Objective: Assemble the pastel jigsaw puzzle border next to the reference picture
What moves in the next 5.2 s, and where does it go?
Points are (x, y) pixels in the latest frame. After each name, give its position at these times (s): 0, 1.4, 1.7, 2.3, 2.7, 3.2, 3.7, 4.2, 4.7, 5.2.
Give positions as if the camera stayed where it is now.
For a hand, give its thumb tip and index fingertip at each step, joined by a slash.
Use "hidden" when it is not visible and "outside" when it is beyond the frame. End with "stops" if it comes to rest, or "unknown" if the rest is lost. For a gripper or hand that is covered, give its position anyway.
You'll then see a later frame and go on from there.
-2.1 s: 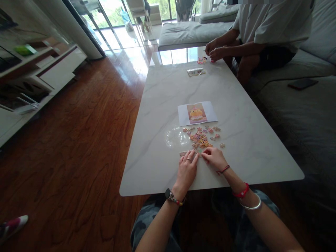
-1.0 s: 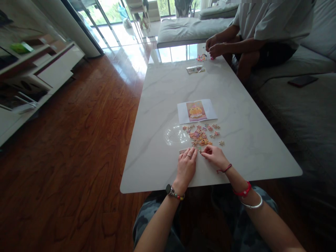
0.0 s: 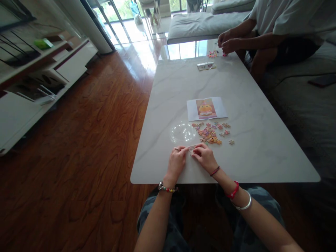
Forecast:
small pastel jigsaw piece: (192, 153) (190, 153) (217, 150) (232, 141) stops
left hand: (185, 153)/(190, 149) (185, 152)/(189, 149) (185, 150)/(188, 145) (207, 124)/(210, 121) (207, 120)/(211, 116) (207, 121)/(210, 117) (203, 124)/(207, 120) (200, 127)/(204, 123) (194, 129)/(196, 125) (193, 127)/(195, 125)
right hand: (193, 154)/(193, 154) (192, 153)/(191, 153) (218, 149)/(216, 149) (229, 124)/(226, 123) (222, 124)/(221, 122) (221, 124)/(221, 124) (221, 120)/(220, 121) (223, 120)/(219, 120) (230, 120)/(225, 118) (202, 123)/(199, 123)

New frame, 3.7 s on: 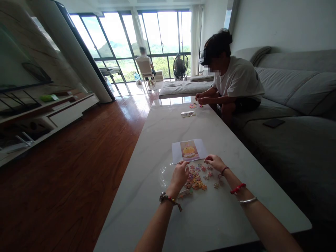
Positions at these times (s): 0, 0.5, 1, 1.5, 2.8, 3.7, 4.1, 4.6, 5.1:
pale green jigsaw edge piece: hidden hidden hidden (185, 162) (191, 194) (192, 199) stops
left hand: (187, 168)/(191, 164) (185, 172)/(188, 167) (179, 174)/(182, 169) (179, 172)/(181, 169) (188, 207)/(192, 193) (192, 214)/(193, 197) (190, 209)/(193, 196) (187, 209)/(192, 195) (189, 207)/(193, 194)
right hand: (205, 161)/(204, 163) (206, 162)/(203, 162) (214, 161)/(209, 159) (187, 166)/(185, 166) (196, 197)/(190, 197) (202, 202)/(195, 195) (203, 198)/(197, 194) (197, 206)/(190, 198) (199, 204)/(191, 197)

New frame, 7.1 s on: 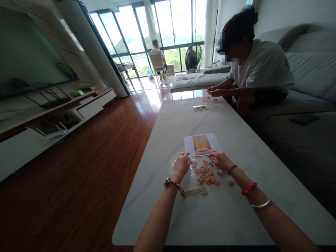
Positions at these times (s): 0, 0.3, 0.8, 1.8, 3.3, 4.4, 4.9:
left hand: (188, 158)/(190, 154) (188, 159)/(190, 155) (187, 160)/(189, 156) (201, 169)/(202, 164) (200, 166)/(202, 161) stops
right hand: (211, 158)/(208, 159) (213, 159)/(209, 159) (218, 160)/(215, 160) (225, 169)/(220, 168) (227, 160)/(226, 160) (227, 165)/(226, 164) (225, 165)/(223, 164)

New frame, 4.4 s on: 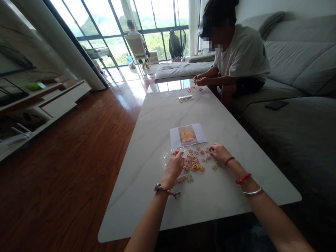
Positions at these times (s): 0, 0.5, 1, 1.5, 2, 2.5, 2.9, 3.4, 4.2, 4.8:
left hand: (183, 158)/(184, 154) (182, 158)/(184, 154) (182, 158)/(184, 154) (181, 160)/(183, 155) (182, 161)/(183, 156) (189, 160)/(191, 156) (186, 160)/(188, 157) (187, 161)/(190, 157) (186, 161)/(188, 157) (179, 166)/(181, 161)
right hand: (210, 153)/(210, 152) (208, 153)/(207, 152) (205, 161)/(205, 161) (203, 159)/(204, 159) (205, 159)/(205, 159) (209, 158)/(206, 157) (209, 156)/(210, 159) (212, 154)/(212, 155) (198, 149)/(197, 148) (199, 149)/(199, 147)

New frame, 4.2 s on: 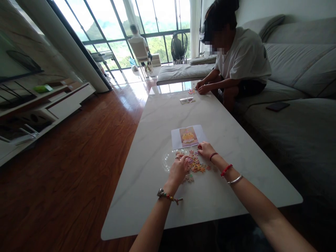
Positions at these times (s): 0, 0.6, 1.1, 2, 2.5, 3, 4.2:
pastel pink jigsaw edge piece: hidden hidden hidden (183, 151) (183, 152) (176, 186) (174, 187)
left hand: (187, 162)/(189, 158) (180, 167)/(183, 162) (186, 173)/(190, 166) (175, 160)/(177, 154) (170, 165)/(171, 160) (166, 178)/(169, 172) (172, 186)/(174, 185)
right hand: (199, 150)/(198, 149) (200, 149)/(200, 148) (197, 158)/(196, 159) (183, 154)/(182, 154) (182, 154)/(182, 153) (177, 187)/(179, 186) (181, 178)/(180, 180)

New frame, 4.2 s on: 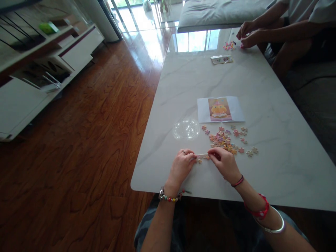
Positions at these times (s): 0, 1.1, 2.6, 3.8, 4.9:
pastel pink jigsaw piece: hidden hidden (219, 145) (207, 164) (199, 165)
left hand: (196, 160)/(199, 159) (195, 157)/(198, 158) (195, 150)/(197, 149) (190, 161)/(195, 158) (194, 168)/(196, 167)
right hand: (209, 155)/(206, 156) (200, 162)/(199, 162) (224, 147)/(220, 147) (209, 165)/(204, 162) (200, 166)/(200, 164)

